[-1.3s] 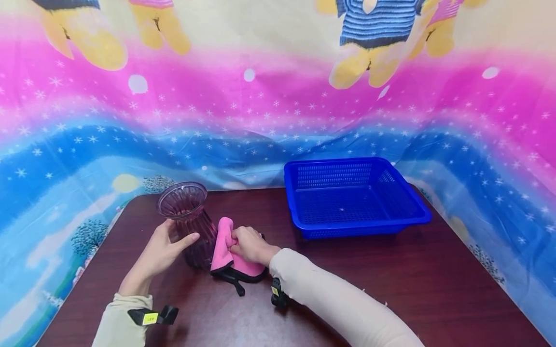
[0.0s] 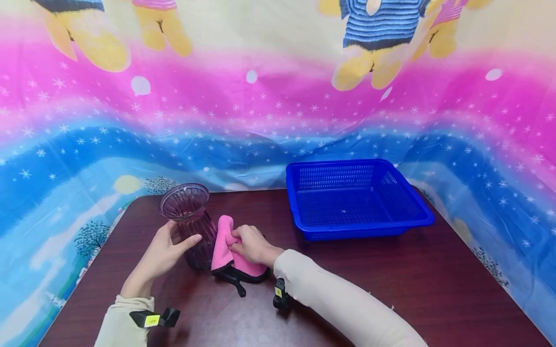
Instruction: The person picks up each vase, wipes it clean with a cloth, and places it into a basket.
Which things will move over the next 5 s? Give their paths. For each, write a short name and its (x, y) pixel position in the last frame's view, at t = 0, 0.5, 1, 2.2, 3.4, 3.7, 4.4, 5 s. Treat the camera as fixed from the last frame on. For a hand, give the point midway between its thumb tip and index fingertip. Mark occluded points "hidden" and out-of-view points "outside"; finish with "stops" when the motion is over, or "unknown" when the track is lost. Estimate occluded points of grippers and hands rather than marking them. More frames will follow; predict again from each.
pink cloth with black trim: (234, 253) (227, 245) (220, 237) (215, 234) (224, 245) (225, 248) (229, 254) (231, 257)
right hand: (236, 247) (228, 239) (222, 232) (220, 230) (226, 241) (228, 243) (234, 248) (234, 252)

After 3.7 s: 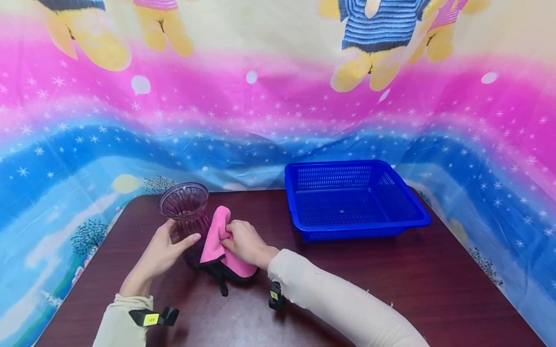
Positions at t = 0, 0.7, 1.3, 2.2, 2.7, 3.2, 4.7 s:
pink cloth with black trim: (224, 247) (228, 253) (230, 256) (231, 257) (229, 254) (224, 249) (214, 233)
right hand: (227, 242) (232, 247) (233, 251) (234, 251) (234, 249) (230, 243) (216, 228)

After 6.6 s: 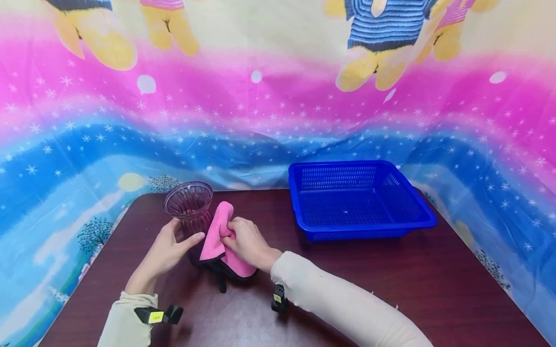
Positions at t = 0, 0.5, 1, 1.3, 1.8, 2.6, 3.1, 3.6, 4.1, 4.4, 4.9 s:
pink cloth with black trim: (224, 244) (228, 248) (231, 255) (233, 257) (234, 257) (233, 256) (232, 255) (227, 249) (221, 241) (219, 237) (216, 234)
right hand: (227, 239) (230, 245) (236, 251) (237, 253) (237, 254) (239, 253) (238, 251) (232, 244) (225, 237) (223, 233) (221, 229)

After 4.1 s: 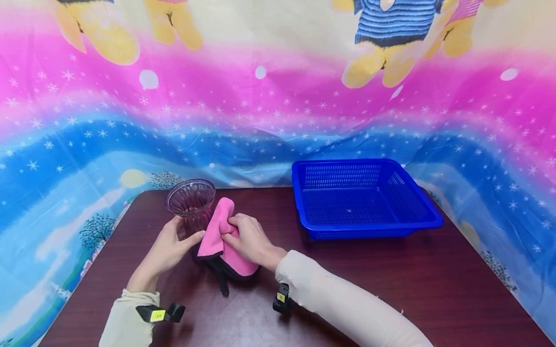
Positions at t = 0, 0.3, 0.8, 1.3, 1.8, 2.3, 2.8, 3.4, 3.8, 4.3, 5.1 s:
pink cloth with black trim: (224, 240) (221, 236) (218, 233) (217, 230) (218, 230) (219, 231) (220, 233) (222, 236) (224, 239) (228, 244) (231, 249)
right hand: (227, 235) (225, 232) (224, 228) (223, 226) (222, 225) (221, 225) (224, 229) (226, 232) (227, 234) (232, 239) (234, 245)

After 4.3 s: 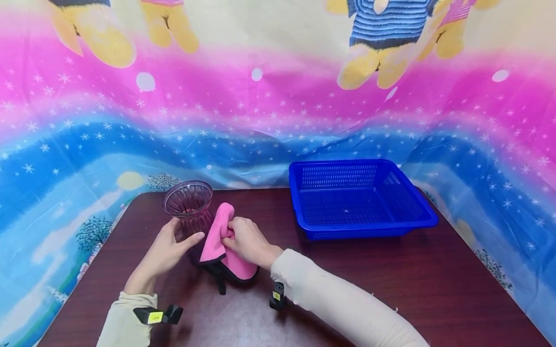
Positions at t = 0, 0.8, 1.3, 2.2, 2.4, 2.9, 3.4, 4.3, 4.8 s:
pink cloth with black trim: (225, 245) (229, 250) (231, 255) (233, 257) (233, 257) (231, 255) (224, 247) (217, 234) (215, 232)
right hand: (229, 240) (232, 245) (234, 250) (235, 252) (235, 252) (236, 249) (229, 241) (222, 229) (222, 227)

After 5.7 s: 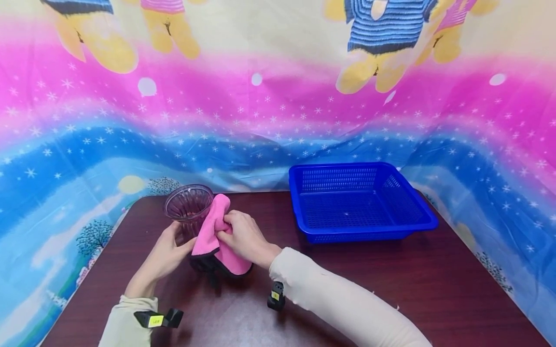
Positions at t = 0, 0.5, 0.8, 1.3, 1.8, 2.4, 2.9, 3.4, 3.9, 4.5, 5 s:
pink cloth with black trim: (218, 238) (221, 243) (224, 246) (227, 249) (230, 254) (234, 260) stops
right hand: (222, 233) (225, 238) (228, 241) (230, 245) (232, 250) (237, 255) stops

